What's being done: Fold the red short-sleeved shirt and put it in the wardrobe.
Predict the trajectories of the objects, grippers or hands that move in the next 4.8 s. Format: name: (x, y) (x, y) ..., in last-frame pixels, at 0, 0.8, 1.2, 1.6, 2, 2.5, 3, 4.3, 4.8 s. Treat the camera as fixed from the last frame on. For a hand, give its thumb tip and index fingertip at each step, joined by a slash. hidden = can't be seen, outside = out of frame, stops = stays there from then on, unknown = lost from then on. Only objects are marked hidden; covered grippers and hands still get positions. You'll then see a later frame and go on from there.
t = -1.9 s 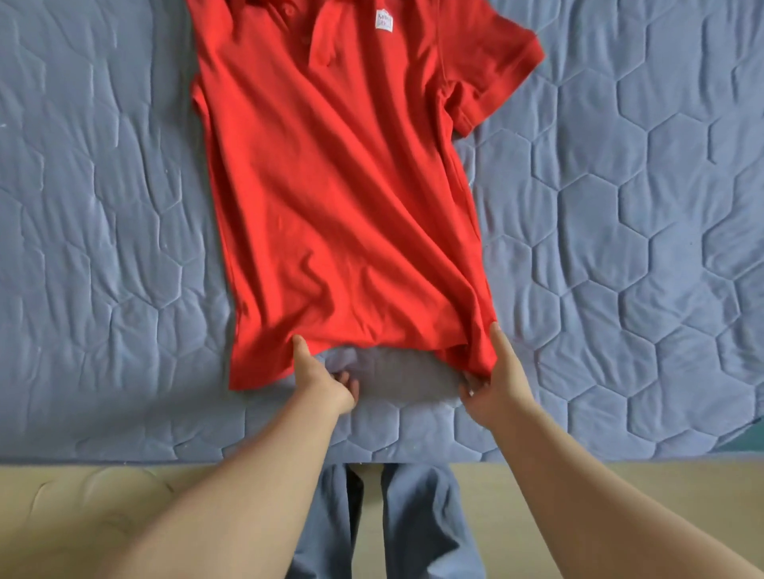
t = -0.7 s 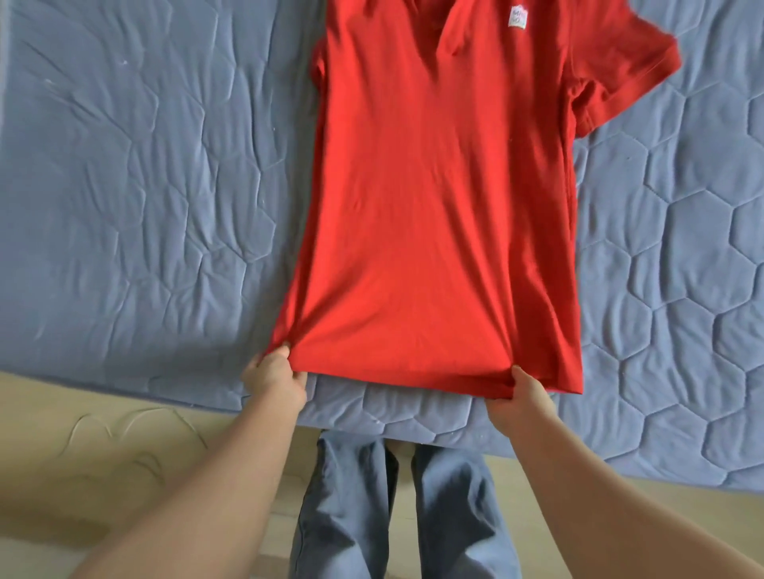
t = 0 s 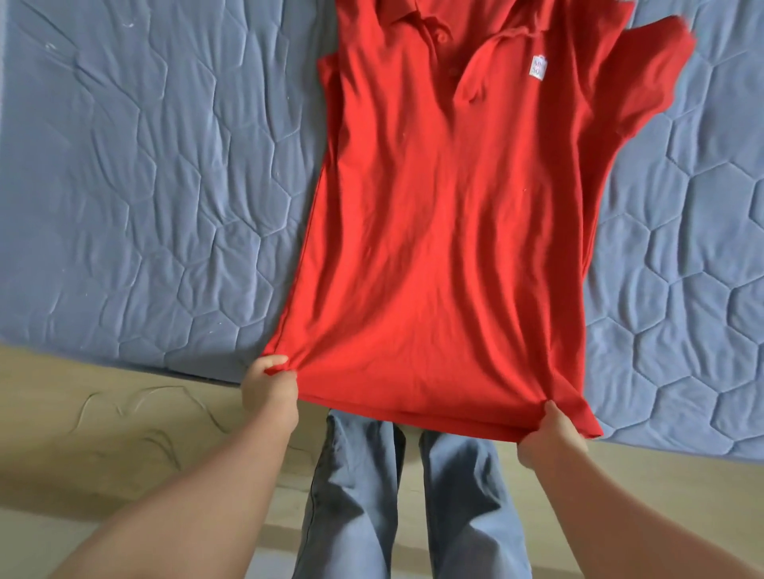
red short-sleeved polo shirt: (448, 215) (449, 211) (445, 198) (440, 175) (443, 179) (439, 182) (459, 184) (508, 185) (483, 220)
left hand: (290, 372)/(284, 354) (318, 158)/(298, 167) (358, 80)/(371, 89) (257, 69)/(275, 53) (253, 104)/(266, 92) (253, 55)/(245, 56) (437, 129)/(426, 62) (537, 164)/(530, 122) (514, 140)/(515, 106)
right hand: (544, 403)/(549, 412) (477, 204)/(486, 203) (461, 165)/(481, 171) (460, 166)/(481, 171) (462, 161)/(481, 168) (463, 154)/(481, 164) (530, 154)/(527, 152) (681, 103)/(701, 72) (568, 196)/(584, 182)

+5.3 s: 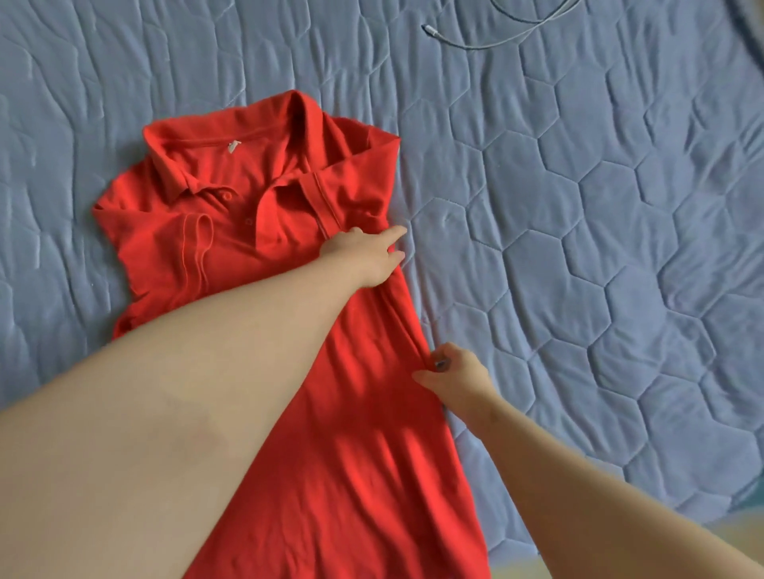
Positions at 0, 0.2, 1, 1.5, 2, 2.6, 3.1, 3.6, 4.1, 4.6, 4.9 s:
red short-sleeved polo shirt: (334, 364) (327, 362) (199, 367) (181, 364) (202, 345) (212, 364) (206, 359) (202, 372) (186, 405) outside outside
left hand: (399, 245)/(398, 223) (393, 225)/(370, 229) (122, 268)/(106, 248) (142, 241)/(130, 176) (167, 165)/(170, 162) (171, 316)/(108, 274) (191, 533)/(182, 517) (162, 542)/(131, 517) outside outside outside
right hand: (411, 369)/(424, 364) (417, 385)/(430, 391) (165, 477)/(159, 404) (195, 396)/(212, 377) (252, 323)/(260, 309) (264, 405)/(286, 377) (250, 573)/(256, 536) (268, 560)/(300, 512) outside outside outside

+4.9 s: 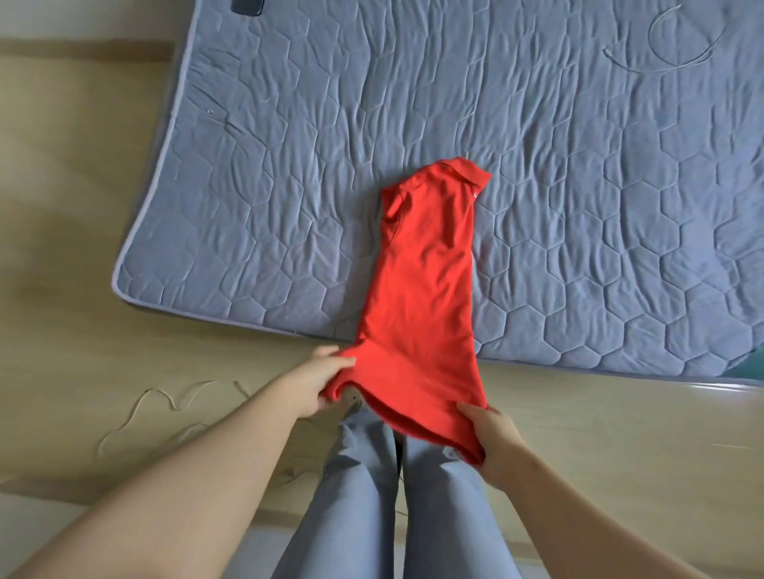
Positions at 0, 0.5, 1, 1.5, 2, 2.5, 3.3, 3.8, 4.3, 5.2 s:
red short-sleeved polo shirt: (420, 308) (434, 218) (423, 217) (425, 219) (433, 222) (441, 165) (437, 273) (437, 257) (435, 266) (409, 289)
left hand: (356, 361)/(351, 349) (400, 151)/(413, 151) (397, 215)/(368, 203) (403, 165)/(399, 163) (415, 201)/(396, 214) (416, 139)/(414, 145) (401, 265)/(394, 264) (397, 241)/(385, 245) (419, 268)/(408, 239) (379, 278)/(368, 258)
right hand: (452, 408)/(453, 409) (489, 187)/(489, 187) (468, 221)/(483, 221) (460, 171)/(466, 172) (457, 206)/(462, 215) (483, 160)/(485, 157) (462, 279)/(469, 280) (467, 250)/(479, 222) (438, 266)/(446, 246) (432, 281)/(440, 299)

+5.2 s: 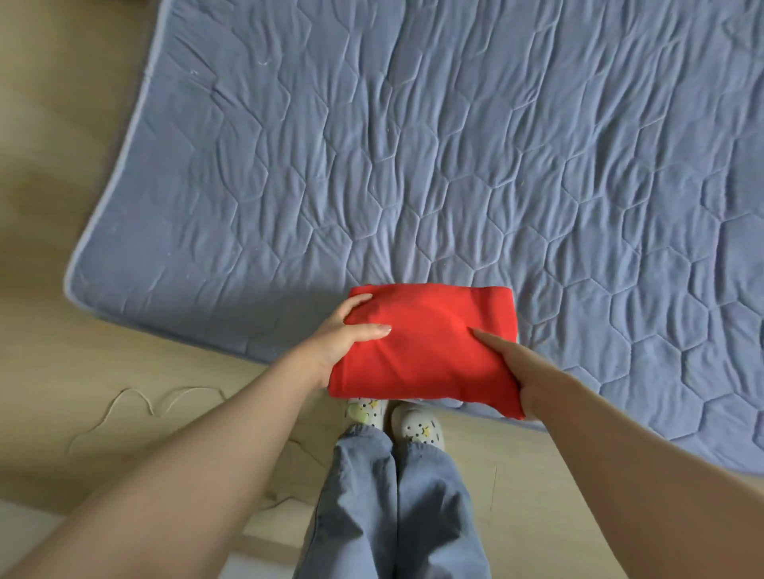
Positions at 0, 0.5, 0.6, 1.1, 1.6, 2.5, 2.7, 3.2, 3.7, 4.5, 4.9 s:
red short-sleeved polo shirt: (430, 344) (252, 298) (120, 268) hidden hidden hidden hidden hidden hidden hidden hidden
left hand: (390, 328)/(376, 295) (161, 283)/(139, 236) outside unknown
right hand: (461, 336)/(469, 359) (312, 248)/(329, 258) (189, 206)/(229, 218) unknown

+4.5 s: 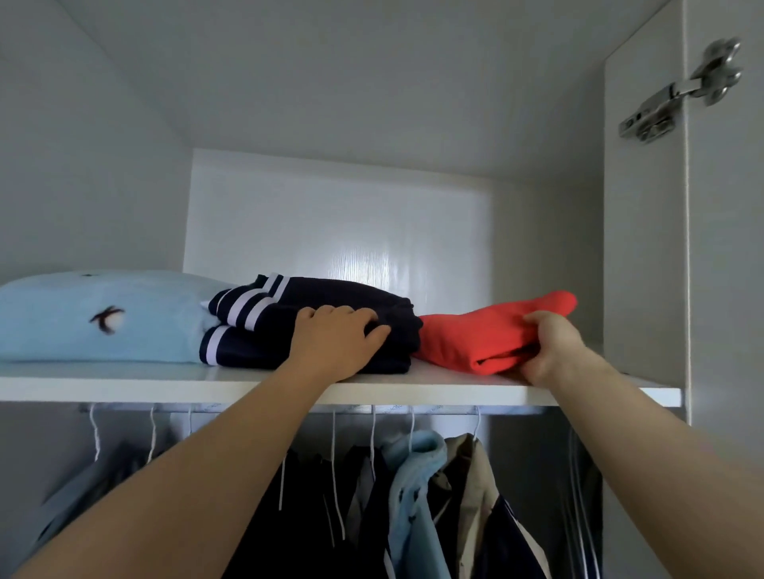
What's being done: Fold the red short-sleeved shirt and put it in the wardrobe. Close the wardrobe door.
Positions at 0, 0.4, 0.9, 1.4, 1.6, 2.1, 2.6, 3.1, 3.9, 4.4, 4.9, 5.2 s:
red short-sleeved polo shirt: (489, 337) (486, 342) (468, 335) (475, 335) (473, 333) (476, 347) stops
left hand: (385, 321)/(374, 310) (387, 323)/(376, 314) (384, 325)/(370, 320) (373, 322)/(368, 323) (373, 322)/(367, 323) (373, 437)/(366, 385) unknown
right hand: (515, 317)/(517, 324) (452, 342)/(444, 332) (414, 341)/(412, 325) (423, 332)/(423, 325) (426, 334)/(426, 331) (431, 456)/(433, 403) unknown

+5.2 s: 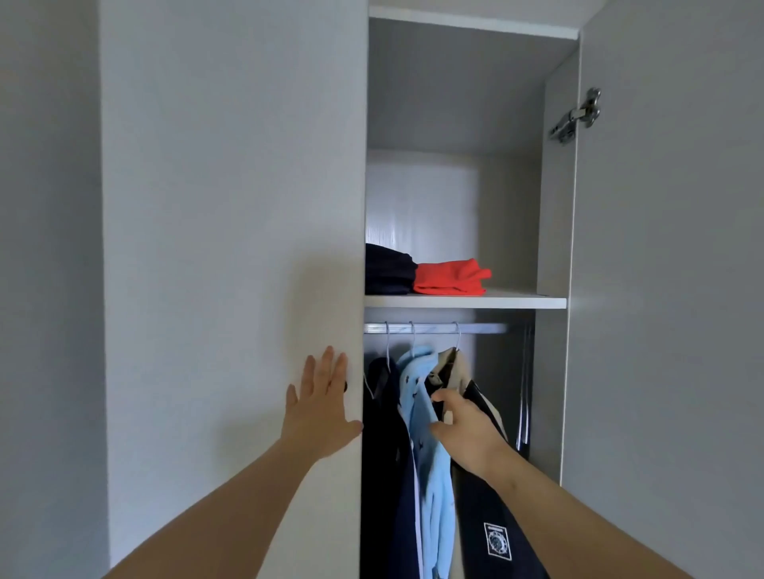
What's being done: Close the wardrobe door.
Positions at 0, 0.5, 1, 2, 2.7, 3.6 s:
white wardrobe door: (233, 304) (316, 280) stops
white wardrobe door: (668, 310) (668, 310) (668, 310) (651, 313) (496, 311) (488, 305)
left hand: (359, 416)/(337, 350) (390, 371)/(379, 320) (587, 339)/(590, 292) (573, 324)/(593, 286) (344, 360)/(348, 325) (331, 393)/(333, 338)
right hand: (431, 418)/(428, 390) (449, 380)/(446, 359) (708, 359)/(683, 342) outside/(735, 367) (429, 404)/(414, 406) (395, 366)/(380, 370)

